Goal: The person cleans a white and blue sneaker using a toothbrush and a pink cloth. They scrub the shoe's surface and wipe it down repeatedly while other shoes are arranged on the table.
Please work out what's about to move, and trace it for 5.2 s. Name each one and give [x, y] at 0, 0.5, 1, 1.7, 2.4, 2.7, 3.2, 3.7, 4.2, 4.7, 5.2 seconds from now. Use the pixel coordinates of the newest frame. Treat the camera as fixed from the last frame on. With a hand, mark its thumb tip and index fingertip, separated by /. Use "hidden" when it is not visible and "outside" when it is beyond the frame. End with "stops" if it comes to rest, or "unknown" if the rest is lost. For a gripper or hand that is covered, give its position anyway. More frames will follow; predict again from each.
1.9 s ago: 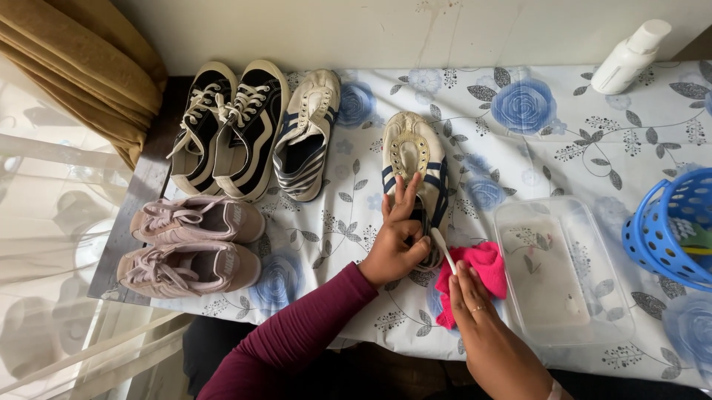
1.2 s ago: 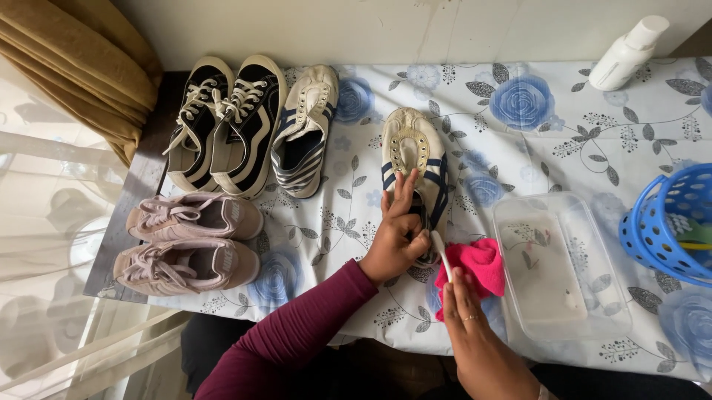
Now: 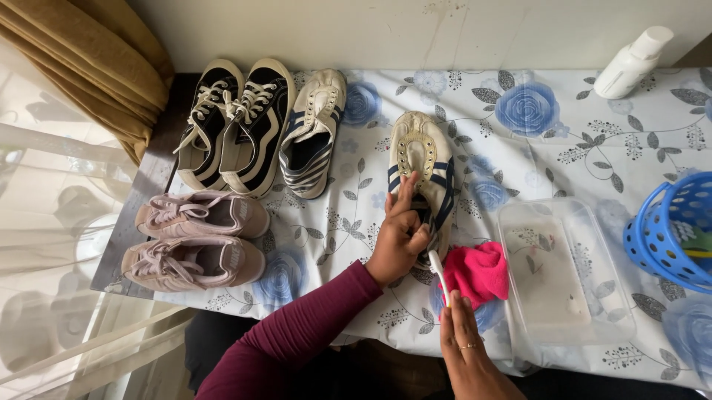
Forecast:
white and yellow toothbrush: [443, 282] [453, 263] [443, 268] [447, 259] [450, 251] [450, 252] [452, 251] [452, 256] stops
left hand: [425, 228]/[410, 238] [431, 230]/[413, 243] [433, 227]/[418, 244] [437, 228]/[424, 247] [435, 230]/[429, 244] [437, 232]/[432, 246] [437, 231]/[429, 247] [433, 226]/[428, 243] [433, 226]/[430, 241] [432, 226]/[426, 243] [432, 226]/[421, 246]
right hand: [452, 340]/[441, 308] [472, 331]/[449, 283] [463, 342]/[439, 288] [458, 327]/[442, 278] [469, 326]/[446, 271] [471, 328]/[447, 272] [467, 320]/[449, 269] [477, 336]/[454, 274] [469, 339]/[447, 287] [467, 333]/[446, 282] [468, 326]/[447, 281]

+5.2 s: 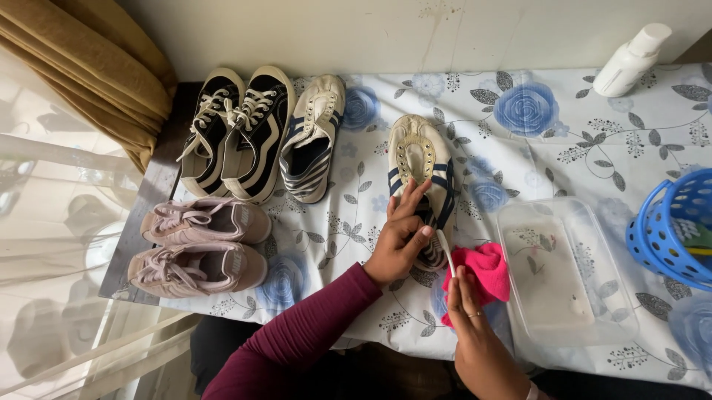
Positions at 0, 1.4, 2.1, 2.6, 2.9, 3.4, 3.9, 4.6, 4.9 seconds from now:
left hand: [431, 227]/[420, 247] [421, 243]/[406, 249] [422, 239]/[408, 246] [418, 248]/[412, 247] [415, 253]/[409, 245] [424, 246]/[420, 242] [424, 246]/[415, 244] [422, 246]/[421, 240] [421, 246]/[416, 244]
right hand: [469, 327]/[447, 282] [476, 335]/[452, 288] [474, 328]/[449, 291] [463, 319]/[445, 280] [460, 308]/[450, 279] [448, 313]/[447, 287] [477, 315]/[452, 282] [476, 337]/[445, 290] [463, 312]/[446, 279]

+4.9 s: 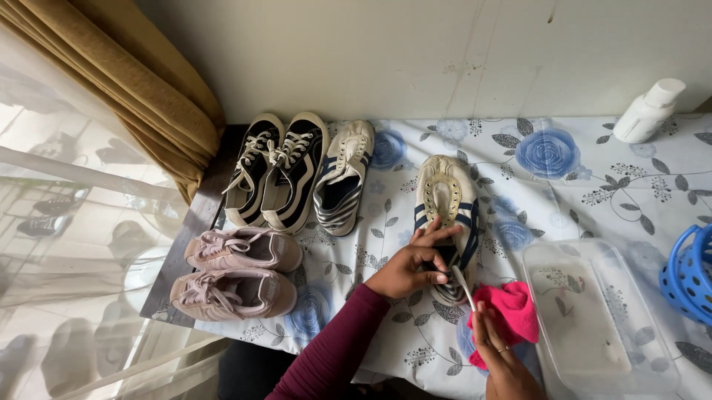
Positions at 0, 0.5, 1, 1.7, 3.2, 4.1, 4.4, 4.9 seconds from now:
right hand: [490, 351]/[472, 315] [508, 372]/[478, 314] [500, 363]/[473, 317] [501, 362]/[472, 315] [517, 371]/[480, 311] [510, 370]/[479, 317] [511, 374]/[479, 321] [506, 380]/[476, 325]

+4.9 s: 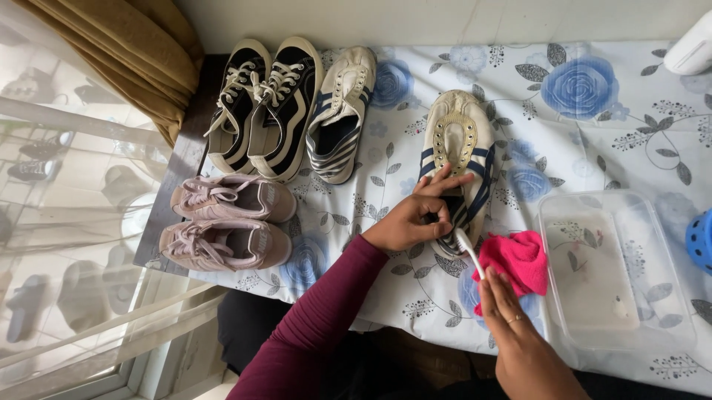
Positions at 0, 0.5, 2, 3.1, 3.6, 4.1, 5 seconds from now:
white and yellow toothbrush: [475, 261] [483, 249] [523, 240] [622, 291] stops
pink cloth: [517, 261] [517, 261] [517, 261] [517, 261] [511, 261] [509, 252] [499, 231]
left hand: [450, 229]/[437, 235] [453, 236]/[454, 232] [466, 226]/[448, 228] [510, 262]/[501, 266] [478, 234]/[454, 224] [463, 226]/[439, 232] [444, 230]/[432, 229]
right hand: [507, 331]/[481, 279] [511, 325]/[484, 270] [541, 315]/[527, 269] [540, 321]/[539, 288] [482, 306]/[484, 287] [475, 279]/[471, 275] [450, 254]/[455, 244]

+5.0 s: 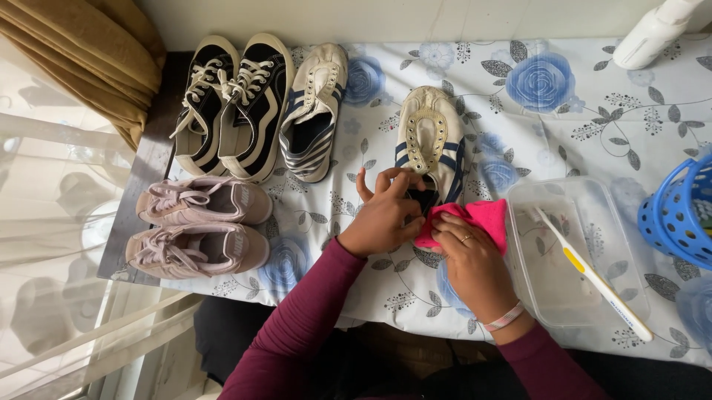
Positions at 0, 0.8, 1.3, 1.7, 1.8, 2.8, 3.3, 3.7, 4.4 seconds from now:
pink cloth: [474, 221] [477, 223] [489, 218] [486, 220] [485, 223] [481, 232] [481, 235] [488, 235] [510, 262]
left hand: [421, 223]/[410, 223] [426, 219]/[416, 221] [427, 222]/[417, 223] [429, 218]/[420, 221] [429, 218]/[420, 221] [439, 227]/[418, 223] [439, 222]/[418, 231] [441, 222]/[420, 229] [491, 254]/[487, 242]
right hand: [429, 246]/[433, 236] [446, 241]/[446, 237] [437, 232]/[435, 205] [453, 240]/[436, 232] [457, 243]/[437, 238] [448, 252]/[424, 243] [454, 257]/[424, 253] [466, 258]/[440, 250] [540, 269]/[537, 231]

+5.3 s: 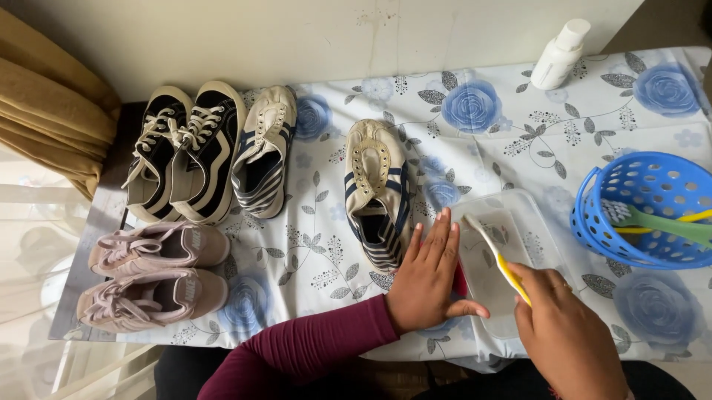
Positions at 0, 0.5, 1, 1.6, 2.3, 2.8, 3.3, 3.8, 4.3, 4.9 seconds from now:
white and yellow toothbrush: [506, 271] [505, 297] [513, 305] [501, 318] [484, 322] [448, 325] [393, 293] [381, 268] [380, 267] [374, 282]
left hand: [487, 318]/[456, 224] [489, 320]/[456, 225] [490, 320]/[456, 225] [488, 322]/[455, 226] [486, 325]/[454, 226] [393, 268]/[380, 245] [387, 254]/[371, 247] stops
right hand: [519, 312]/[504, 273] [510, 311]/[500, 274] [511, 314]/[503, 275] [502, 320]/[496, 278] [501, 325]/[494, 281] [516, 315]/[476, 281] [484, 268]/[446, 268] [467, 264]/[442, 266] [462, 267]/[441, 265] [457, 283]/[439, 274]

